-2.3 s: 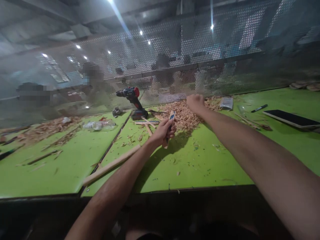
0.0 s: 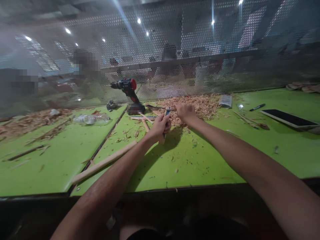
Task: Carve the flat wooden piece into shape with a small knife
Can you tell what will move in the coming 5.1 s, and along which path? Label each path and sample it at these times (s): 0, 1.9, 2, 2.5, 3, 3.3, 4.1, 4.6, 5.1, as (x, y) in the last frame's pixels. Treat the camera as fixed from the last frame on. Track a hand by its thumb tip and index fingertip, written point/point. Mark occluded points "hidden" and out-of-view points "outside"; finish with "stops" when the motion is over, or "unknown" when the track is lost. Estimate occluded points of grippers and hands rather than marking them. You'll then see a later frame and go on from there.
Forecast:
flat wooden piece with blue face: (165, 125) (169, 129) (166, 125) (166, 127) (191, 132) (172, 125) (170, 130) stops
small carving knife: (174, 111) hidden (183, 102) (177, 113) (182, 111) (185, 109) (181, 109) (185, 113) (185, 117)
left hand: (174, 114)/(168, 118) (179, 117)/(174, 121) (176, 116)/(172, 119) (177, 117)/(170, 121) (195, 128)/(189, 132) (182, 117)/(176, 122) (181, 119)/(175, 123) stops

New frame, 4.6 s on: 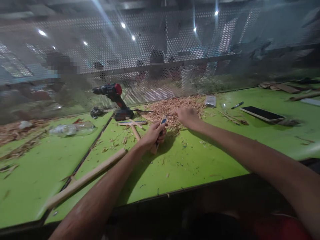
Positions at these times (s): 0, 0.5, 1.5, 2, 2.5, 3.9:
flat wooden piece with blue face: (159, 133) (159, 134) (158, 135) (157, 133) (166, 134) (158, 142)
left hand: (169, 123)/(165, 126) (169, 123)/(163, 127) (168, 121)/(161, 126) (167, 121)/(160, 126) (175, 126)/(166, 129) (166, 118)/(164, 129)

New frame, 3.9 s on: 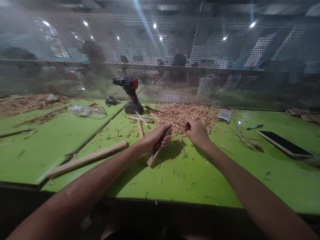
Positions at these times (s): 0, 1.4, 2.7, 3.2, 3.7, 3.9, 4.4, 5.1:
flat wooden piece with blue face: (159, 144) (164, 146) (164, 147) (163, 145) (167, 145) (159, 143) (163, 145) (166, 151)
small carving knife: (183, 126) (178, 127) (177, 128) (177, 124) (192, 113) (190, 121) (180, 126) (187, 122)
left hand: (173, 122)/(169, 133) (175, 126)/(170, 133) (174, 128)/(171, 135) (173, 129)/(169, 134) (178, 131)/(173, 136) (174, 128)/(168, 132) (176, 129)/(171, 133) (182, 139)/(177, 142)
right hand: (187, 128)/(183, 129) (181, 127)/(180, 130) (182, 128)/(182, 132) (180, 120)/(181, 123) (196, 115)/(195, 117) (191, 122)/(190, 125) (182, 121)/(187, 127) (191, 120)/(191, 124)

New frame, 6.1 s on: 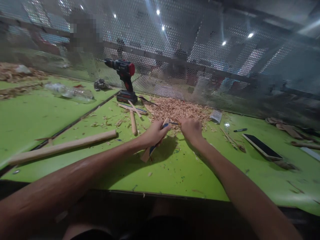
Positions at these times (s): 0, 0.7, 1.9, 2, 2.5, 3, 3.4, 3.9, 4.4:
small carving knife: (175, 123) (177, 125) (181, 123) (180, 123) (177, 125) (177, 125) (177, 128) (178, 127) (190, 118)
left hand: (170, 126)/(167, 129) (171, 129)/(165, 131) (172, 127)/(162, 133) (172, 127)/(163, 133) (173, 129)/(165, 133) (174, 131)/(166, 134) (172, 135)/(164, 136) (174, 136)/(162, 136) (177, 136)/(165, 138)
right hand: (181, 119)/(181, 123) (183, 118)/(183, 124) (183, 118)/(183, 122) (182, 118)/(183, 122) (180, 118)/(182, 124) (181, 119)/(181, 124) (183, 119)/(183, 125) (182, 120)/(181, 125) (190, 118)/(186, 120)

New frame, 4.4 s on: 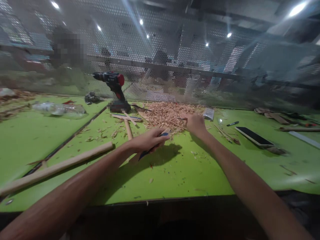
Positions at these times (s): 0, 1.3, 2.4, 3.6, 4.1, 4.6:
flat wooden piece with blue face: (151, 145) (151, 146) (154, 147) (152, 143) (150, 143) (150, 135)
small carving knife: (183, 119) (167, 128) (171, 127) (164, 125) (161, 124) (158, 119)
left hand: (172, 138)/(161, 142) (167, 134)/(166, 135) (172, 129)/(163, 134) (167, 125)/(158, 129) (164, 123)/(157, 130) (164, 117)/(154, 124)
right hand: (184, 119)/(180, 121) (167, 128)/(163, 131) (175, 123)/(175, 127) (166, 124)/(165, 127) (166, 128)/(163, 129) (161, 124)/(158, 128)

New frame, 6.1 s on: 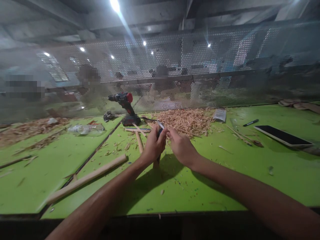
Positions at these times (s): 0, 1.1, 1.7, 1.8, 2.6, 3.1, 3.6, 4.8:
right hand: (169, 135)/(165, 137) (169, 136)/(165, 138) (168, 136)/(164, 138) (169, 136)/(164, 139) (170, 136)/(164, 133) (172, 135)/(165, 130) (170, 135)/(162, 133) (171, 135)/(163, 135)

